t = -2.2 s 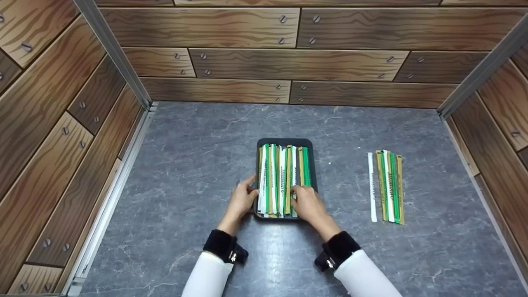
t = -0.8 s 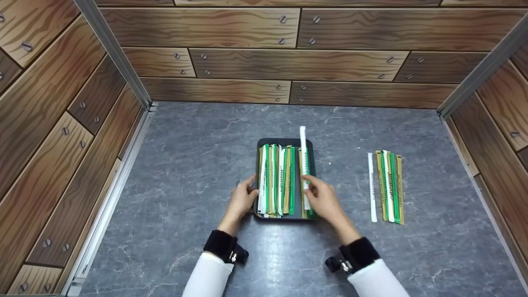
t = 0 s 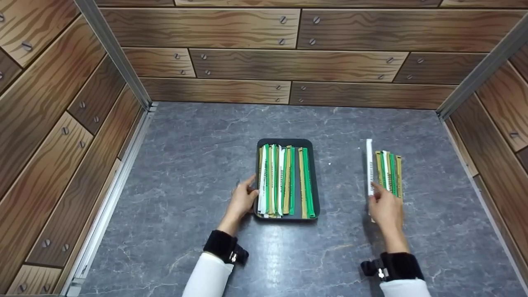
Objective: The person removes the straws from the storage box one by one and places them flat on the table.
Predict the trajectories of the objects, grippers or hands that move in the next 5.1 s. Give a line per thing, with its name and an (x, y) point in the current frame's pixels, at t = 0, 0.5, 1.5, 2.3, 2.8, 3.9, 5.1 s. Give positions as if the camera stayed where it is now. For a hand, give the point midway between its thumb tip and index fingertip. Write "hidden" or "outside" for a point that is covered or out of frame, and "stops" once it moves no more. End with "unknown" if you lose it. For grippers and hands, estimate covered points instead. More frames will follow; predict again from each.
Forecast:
white wrapped straw: (370, 173) (379, 180) (380, 186) stops
yellow wrapped straw: hidden hidden hidden hidden (274, 177) (292, 165) (382, 180)
right hand: (377, 191) (386, 196) (304, 192) (283, 204) (281, 201) (301, 191) (386, 201)

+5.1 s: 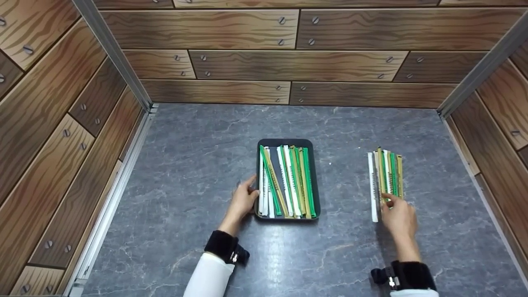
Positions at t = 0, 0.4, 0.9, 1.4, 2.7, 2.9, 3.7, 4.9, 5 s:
white wrapped straw: (291, 181) (291, 181) (291, 181) (291, 180) (297, 170) (302, 166) (362, 168) (381, 181) (381, 181)
right hand: (387, 201) (380, 196) (329, 188) (299, 194) (312, 189) (317, 188) (372, 187) (354, 186) (343, 185)

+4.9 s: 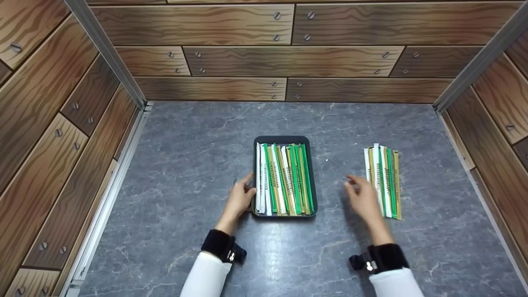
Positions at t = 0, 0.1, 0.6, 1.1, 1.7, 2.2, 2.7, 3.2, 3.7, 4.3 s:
green wrapped straw: (278, 179) (278, 179) (278, 179) (278, 179) (278, 177) (276, 172) (274, 169) (244, 159) (199, 168) (194, 176)
left hand: (262, 183) (262, 183) (262, 182) (263, 182) (292, 197) (293, 193) (284, 189) (253, 179) (207, 184) (199, 193)
right hand: (351, 182) (340, 182) (320, 172) stops

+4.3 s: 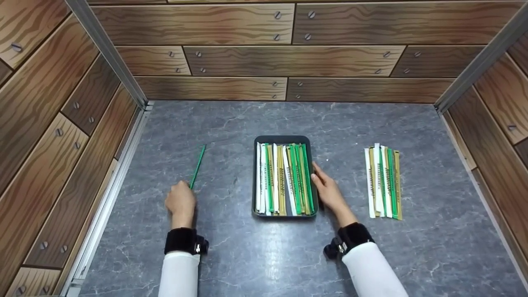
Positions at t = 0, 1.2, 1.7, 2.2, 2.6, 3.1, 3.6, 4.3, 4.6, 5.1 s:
yellow wrapped straw: (271, 177) (271, 173) (271, 172) (273, 172) (275, 173) (270, 168) (232, 167) (200, 174) (199, 176) (197, 179)
left hand: (199, 192) (283, 191) (281, 192) (277, 192) (281, 192) (273, 186) (238, 182) (209, 188) (205, 190) (241, 182)

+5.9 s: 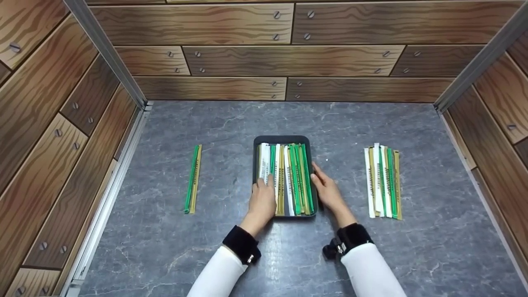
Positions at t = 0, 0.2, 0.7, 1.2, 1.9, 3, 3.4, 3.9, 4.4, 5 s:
white wrapped straw: (263, 172) (266, 172) (269, 171) (262, 161) (193, 171) (189, 179) stops
white wrapped straw: hidden hidden hidden hidden (272, 178) (272, 178) (272, 178) (271, 175) (271, 173) (240, 160)
left hand: (278, 188) (277, 187) (277, 186) (264, 181) (202, 188) (236, 179) (276, 185) (278, 190) (276, 189) (247, 182)

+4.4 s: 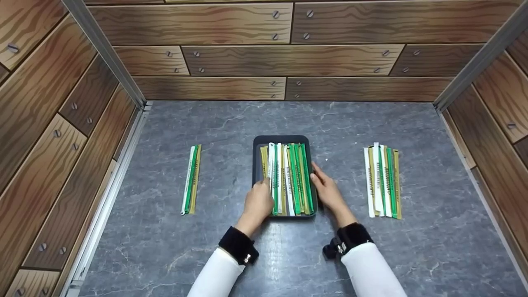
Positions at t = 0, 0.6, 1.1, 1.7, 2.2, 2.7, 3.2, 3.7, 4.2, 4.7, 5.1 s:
white wrapped straw: (271, 173) (240, 160) (203, 167) (183, 180) stops
green wrapped straw: (276, 179) (276, 179) (276, 179) (276, 179) (276, 179) (276, 179) (276, 179) (275, 174) (276, 173) (272, 171) (266, 161)
left hand: (276, 189) (247, 182) (211, 188) (188, 195) (191, 195) (218, 175) (272, 173) (288, 191) (280, 191) (277, 188) (266, 182)

